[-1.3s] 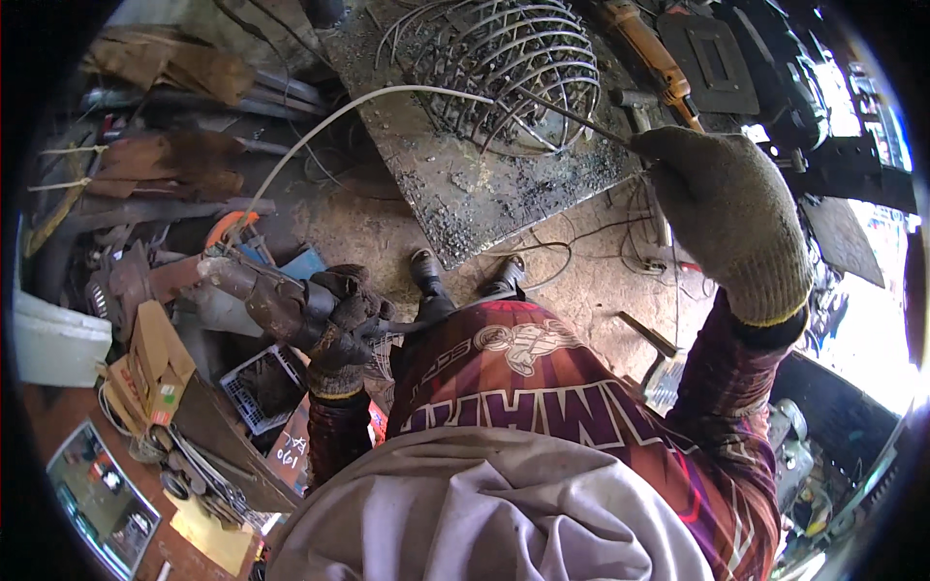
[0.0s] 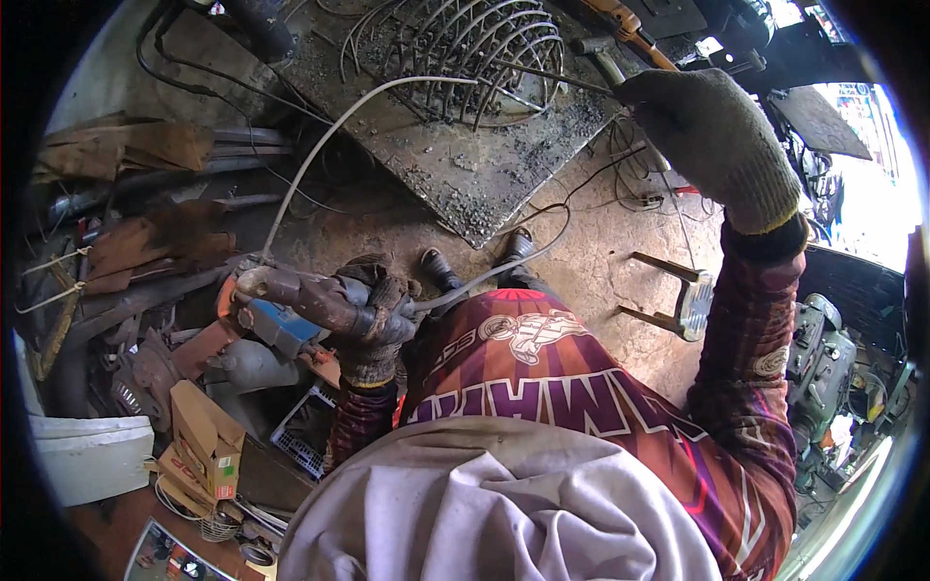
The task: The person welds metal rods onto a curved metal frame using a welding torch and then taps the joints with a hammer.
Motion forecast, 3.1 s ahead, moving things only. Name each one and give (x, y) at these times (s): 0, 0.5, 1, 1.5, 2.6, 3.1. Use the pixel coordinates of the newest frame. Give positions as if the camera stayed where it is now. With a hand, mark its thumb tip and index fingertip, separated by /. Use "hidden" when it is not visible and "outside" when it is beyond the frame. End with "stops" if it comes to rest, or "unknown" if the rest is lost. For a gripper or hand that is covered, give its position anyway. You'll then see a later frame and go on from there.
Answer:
left hand: (398, 298)/(388, 295) (396, 294)/(387, 292) (390, 302)/(379, 293) (402, 307)/(388, 288) (406, 293)/(397, 289) (398, 296)/(365, 275)

